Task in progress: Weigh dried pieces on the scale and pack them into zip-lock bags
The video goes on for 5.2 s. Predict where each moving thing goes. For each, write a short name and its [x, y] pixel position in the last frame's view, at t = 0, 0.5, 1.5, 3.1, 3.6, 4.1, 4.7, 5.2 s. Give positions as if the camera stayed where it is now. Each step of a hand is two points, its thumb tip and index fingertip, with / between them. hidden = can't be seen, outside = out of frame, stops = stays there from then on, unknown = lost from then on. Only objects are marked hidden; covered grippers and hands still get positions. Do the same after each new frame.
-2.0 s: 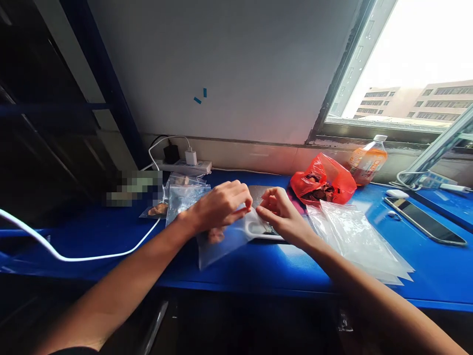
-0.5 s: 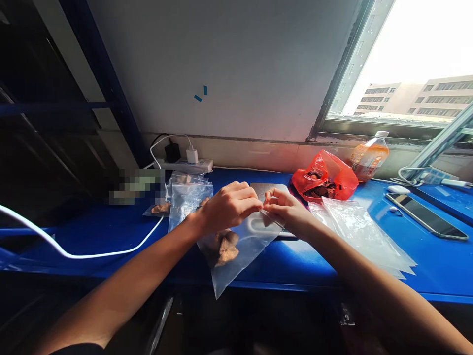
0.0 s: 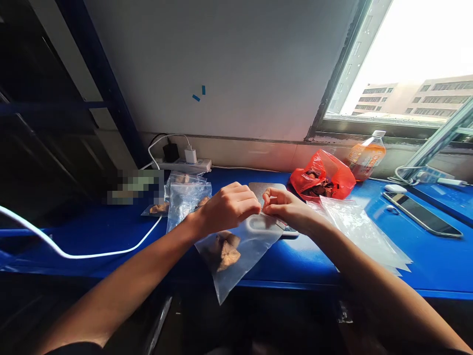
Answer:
clear zip-lock bag: [235, 248] [234, 248] [315, 166] hidden hidden [367, 138] [271, 175] [266, 182]
left hand: [259, 208]/[256, 215] [251, 207]/[250, 206] [273, 127]/[260, 128] [229, 177]/[226, 175] [230, 180]/[228, 178] [232, 181]/[231, 180] [241, 179]/[236, 178] [237, 178]/[231, 177]
right hand: [264, 213]/[268, 206] [258, 213]/[266, 222] [312, 258]/[298, 207] unknown

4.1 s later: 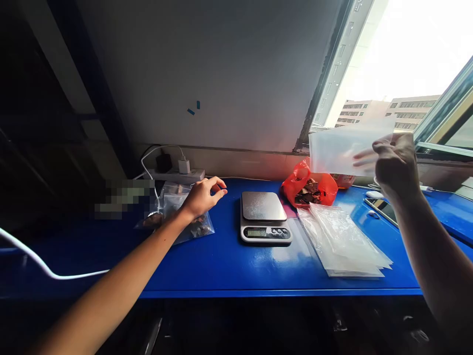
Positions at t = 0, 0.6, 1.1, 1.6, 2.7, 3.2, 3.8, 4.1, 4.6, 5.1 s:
clear zip-lock bag: [347, 151] [264, 184] [260, 191] [270, 225] [255, 269] [250, 262] [251, 265] [257, 265] [256, 263] [263, 266]
left hand: [228, 191]/[226, 190] [236, 189]/[231, 187] [232, 188]/[226, 187] [239, 206]/[238, 202] [255, 216]/[253, 216] [250, 211]/[249, 206] [251, 213]/[250, 207] [252, 214]/[252, 209] [252, 213]/[251, 207] [255, 214]/[255, 204]
right hand: [372, 148]/[375, 140] [284, 189]/[286, 188] [281, 197]/[283, 188] [291, 193]/[276, 197] [268, 222]/[266, 224] [268, 219]/[266, 219] [269, 221]/[261, 210] [270, 220]/[262, 209] [267, 219]/[261, 216] [263, 217]/[260, 208]

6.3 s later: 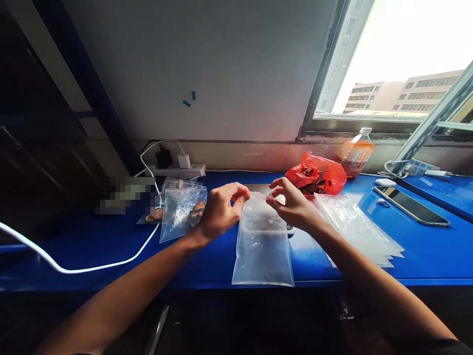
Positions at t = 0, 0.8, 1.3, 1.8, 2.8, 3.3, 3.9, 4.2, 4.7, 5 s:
clear zip-lock bag: [262, 242] [245, 196] [360, 216] [358, 225] stops
clear zip-lock bag: [182, 212] [182, 212] [187, 213] [188, 215] [201, 226] [224, 246] [229, 239] [217, 242] [225, 249] [228, 240]
left hand: [249, 197]/[251, 199] [220, 172]/[219, 172] [192, 189]/[195, 186] [196, 193]/[198, 191] [214, 194]/[215, 197] [250, 210]/[250, 212] [250, 210]/[250, 212] [240, 199]/[241, 201] [248, 203]/[248, 202] [238, 196]/[236, 197]
right hand: [269, 202]/[270, 191] [277, 180]/[275, 176] [368, 186]/[369, 185] [380, 180]/[382, 161] [261, 197]/[257, 191] [254, 210]/[250, 198] [260, 204]/[257, 202] [248, 210]/[256, 215] [252, 214]/[256, 218] [252, 202]/[264, 210]

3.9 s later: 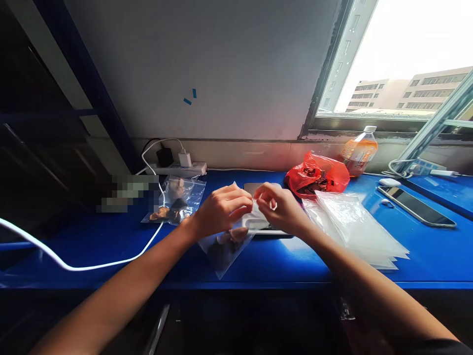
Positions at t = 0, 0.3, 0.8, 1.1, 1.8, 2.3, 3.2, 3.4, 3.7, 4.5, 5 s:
clear zip-lock bag: [229, 239] [217, 242] [225, 249] [228, 240] [289, 151] [421, 165] [327, 144] [327, 141] [370, 110] [285, 161] [277, 211]
red plastic bag of dried pieces: [317, 177] [317, 177] [317, 177] [317, 177] [317, 177] [328, 173] [321, 174] stops
left hand: [250, 209]/[250, 212] [241, 198]/[242, 200] [249, 202]/[249, 202] [238, 195]/[236, 196] [252, 108]/[239, 118] [324, 182]/[321, 173] [294, 167]/[293, 166] [273, 173]/[273, 171] [253, 181]/[253, 181] [251, 184]/[256, 195] [240, 199]/[231, 210]
right hand: [261, 204]/[258, 202] [248, 210]/[257, 215] [253, 214]/[257, 218] [253, 201]/[265, 209] [303, 184]/[293, 187] [431, 183]/[461, 176] [341, 120]/[336, 119] [340, 121]/[336, 118] [406, 88]/[400, 85] [316, 155]/[315, 157] [293, 175]/[284, 173]

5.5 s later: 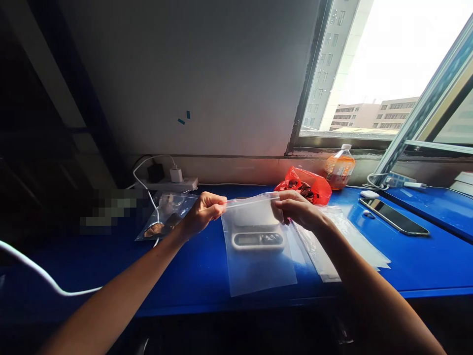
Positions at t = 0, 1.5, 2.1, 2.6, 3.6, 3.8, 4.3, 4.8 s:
clear zip-lock bag: [257, 244] [272, 279] [277, 282] [223, 243] [320, 229] [334, 227] stops
clear zip-lock bag: [170, 216] [170, 216] [170, 216] [170, 216] [170, 216] [170, 216] [174, 226] [175, 231]
left hand: [224, 210]/[211, 217] [250, 230]/[245, 236] [248, 225]/[234, 239] [199, 193]/[186, 213] [185, 201]/[191, 195] [187, 202]/[193, 197] [190, 202]/[190, 200] [191, 205]/[194, 205]
right hand: [274, 206]/[281, 215] [257, 225]/[249, 220] [255, 222]/[256, 218] [276, 195]/[283, 190] unknown

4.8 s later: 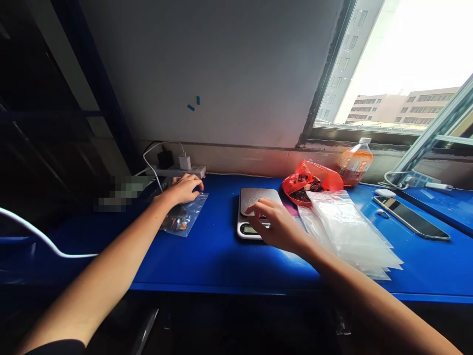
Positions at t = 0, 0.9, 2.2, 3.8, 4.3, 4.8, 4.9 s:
clear zip-lock bag: [183, 214] [181, 214] [218, 248] [235, 185] [329, 166] [353, 178] [344, 169]
left hand: [198, 192]/[200, 192] [195, 192]/[198, 191] [248, 214]/[246, 214] [222, 161]/[215, 162] [287, 151]/[276, 152] [304, 178]/[304, 175] [300, 169]/[301, 169]
right hand: [250, 218]/[247, 220] [248, 221]/[246, 223] [254, 214]/[253, 205] [280, 194]/[278, 184] [366, 203]/[344, 190] [367, 184]/[369, 181] [360, 173]/[360, 170]

